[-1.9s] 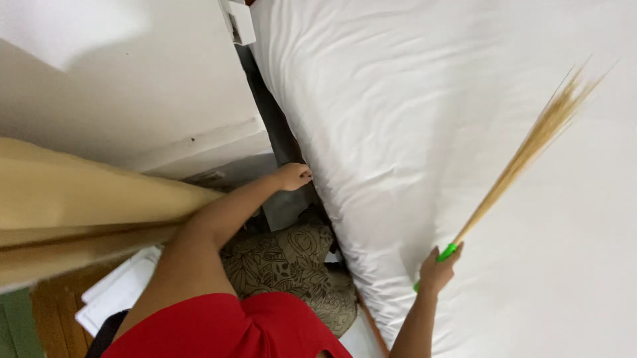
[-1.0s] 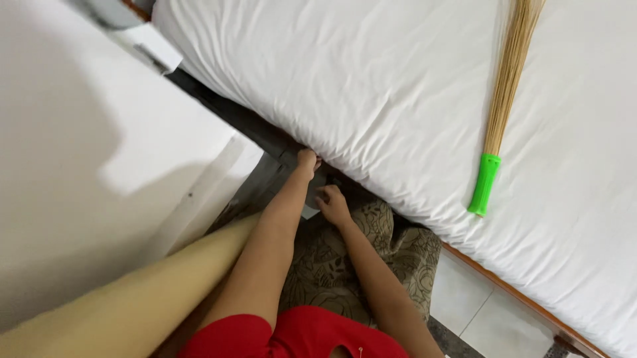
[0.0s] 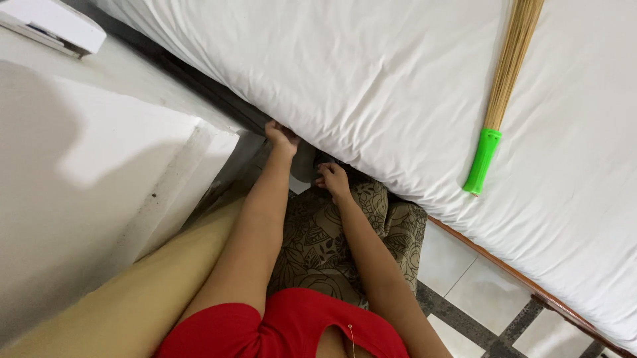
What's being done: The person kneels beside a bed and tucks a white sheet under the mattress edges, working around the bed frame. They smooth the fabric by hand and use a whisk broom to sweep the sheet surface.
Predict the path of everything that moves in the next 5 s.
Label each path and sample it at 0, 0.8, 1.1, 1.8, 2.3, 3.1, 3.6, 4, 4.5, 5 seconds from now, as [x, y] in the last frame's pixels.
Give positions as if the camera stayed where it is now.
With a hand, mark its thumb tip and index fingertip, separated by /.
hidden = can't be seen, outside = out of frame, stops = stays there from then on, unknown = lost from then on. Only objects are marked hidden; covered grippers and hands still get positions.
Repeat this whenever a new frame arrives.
white bed sheet: [433, 104] [430, 104] [429, 107] [433, 104] [431, 101] [440, 109] [427, 105] [422, 106] [415, 109] [416, 111]
left hand: [272, 117]/[286, 114] [278, 125]/[296, 121] [273, 131]/[285, 120] [271, 122]/[293, 119] [275, 122]/[282, 117] [284, 130]/[293, 127] [280, 138]/[286, 147] [273, 138]/[277, 148] [316, 142]/[312, 133] [312, 145]/[306, 129]
right hand: [322, 164]/[319, 165] [324, 166]/[320, 167] [324, 166]/[320, 168] [324, 163]/[319, 165] [333, 161]/[327, 161] [335, 167]/[328, 168] [318, 168]/[318, 159] [325, 160]/[333, 148] [323, 167]/[331, 145] [327, 163]/[328, 156]

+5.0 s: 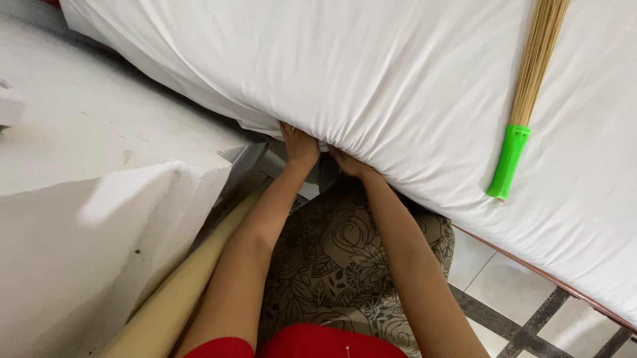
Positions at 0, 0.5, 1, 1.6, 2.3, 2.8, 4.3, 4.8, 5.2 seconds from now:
white bed sheet: [423, 94] [427, 83] [414, 80] [413, 105] [407, 119] [415, 109] [460, 72] [458, 58] [443, 59]
left hand: [313, 137]/[305, 120] [313, 146]/[306, 125] [307, 155]/[315, 132] [334, 155]/[325, 143] [342, 164]/[339, 140] [328, 156]/[326, 141] [242, 76]/[242, 76] [228, 81]/[243, 72] [226, 101]/[240, 87]
right hand: [332, 152]/[333, 143] [322, 156]/[325, 138] [321, 161]/[325, 130] [327, 167]/[329, 150] [384, 183]/[388, 176] [390, 193]/[388, 184] [423, 93]/[413, 118] [424, 92]/[414, 118] [411, 107]/[404, 132]

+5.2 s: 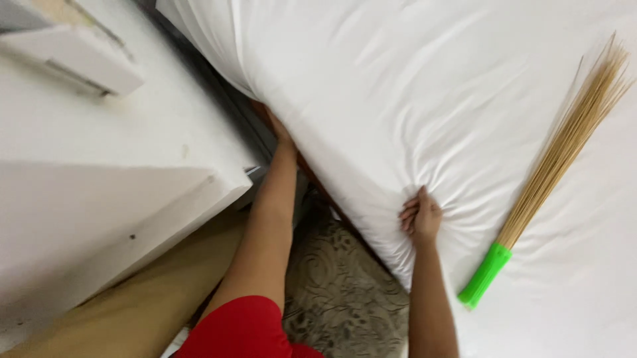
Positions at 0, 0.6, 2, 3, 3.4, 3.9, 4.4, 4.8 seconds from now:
white bed sheet: [458, 164] [442, 112] [435, 50] [426, 62] [436, 68] [439, 72] [434, 63] [427, 50]
left hand: [266, 106]/[278, 100] [232, 92]/[245, 87] [231, 37]/[223, 31] [222, 60]/[223, 58] [234, 47]/[221, 54] [245, 35]/[240, 25] [245, 24]/[231, 8] [243, 9]/outside
right hand: [424, 188]/[410, 205] [381, 156]/[372, 168] [411, 57]/[411, 65] [409, 65]/[409, 72] [420, 71]/[420, 80] [426, 83]/[425, 92] [425, 80]/[423, 91] [420, 65]/[420, 75]

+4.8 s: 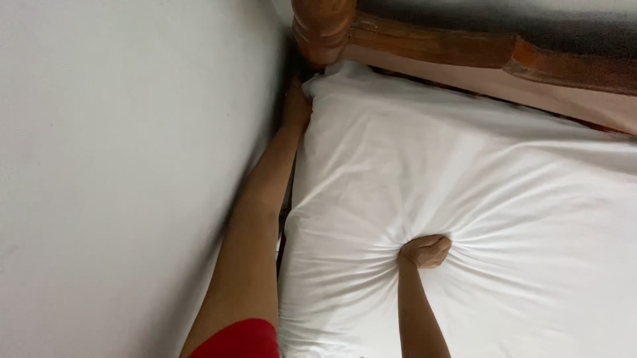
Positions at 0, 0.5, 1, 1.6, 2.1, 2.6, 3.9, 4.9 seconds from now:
white bed sheet: [453, 234] [451, 230] [445, 223] [442, 214] [444, 215] [441, 210] [480, 253] [542, 353]
left hand: [308, 91]/[297, 69] [307, 93]/[290, 73] [306, 86]/[283, 68] [296, 94]/[296, 86] [302, 89]/[304, 80] [307, 78]/[289, 57] [289, 112]/[309, 99] [372, 314]/[370, 287]
right hand: [441, 235]/[438, 238] [345, 115]/[345, 98] [288, 101]/[311, 90] [303, 66]/[311, 63] [311, 63]/[321, 65] [296, 64]/[312, 66] [295, 160]/[330, 115] [403, 263]/[406, 254]

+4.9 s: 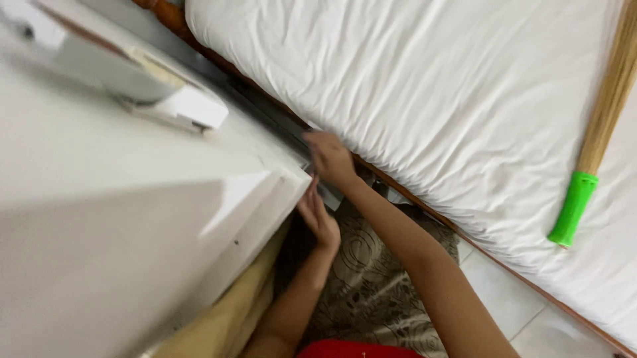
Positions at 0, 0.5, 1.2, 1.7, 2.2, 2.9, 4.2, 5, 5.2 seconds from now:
whisk broom with green handle: [605, 111] [605, 111] [605, 111] [605, 111] [605, 111] [605, 111] [605, 111] [283, 88] [302, 138]
white bed sheet: [458, 109] [404, 100] [392, 120] [391, 126] [399, 128] [390, 147] [401, 135] stops
left hand: [316, 196]/[302, 181] [306, 206]/[298, 192] [308, 192]/[302, 181] [312, 193]/[308, 184] [312, 191]/[307, 181] [323, 192]/[321, 182] [373, 178]/[375, 153] [304, 188]/[304, 174] [311, 191]/[309, 178]
right hand: [310, 146]/[305, 138] [271, 151]/[270, 132] [272, 168]/[277, 147] [302, 173]/[306, 157] [311, 183]/[314, 171] [353, 212]/[352, 199] [393, 243]/[387, 229] [300, 148]/[298, 126] [316, 187]/[313, 158]

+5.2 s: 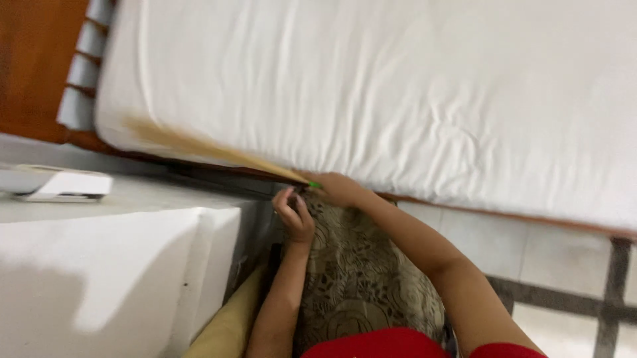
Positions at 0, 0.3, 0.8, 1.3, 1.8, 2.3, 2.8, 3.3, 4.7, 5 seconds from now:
whisk broom with green handle: [249, 162] [497, 203] [456, 168] outside outside [607, 229] outside outside outside outside
white bed sheet: [378, 99] [378, 99] [378, 99] [378, 99] [378, 99] [378, 99] [378, 99] [378, 99] [609, 213] [624, 213]
left hand: [299, 197]/[292, 188] [314, 199]/[307, 188] [411, 205]/[408, 184] [488, 189]/[484, 162] [495, 182]/[480, 158] [573, 221]/[562, 193] [588, 226]/[555, 201] outside outside outside
right hand: [305, 192]/[291, 169] [468, 241]/[466, 241] [447, 221]/[452, 197] [615, 263]/[605, 260] outside [565, 273]/[558, 268] outside outside outside outside

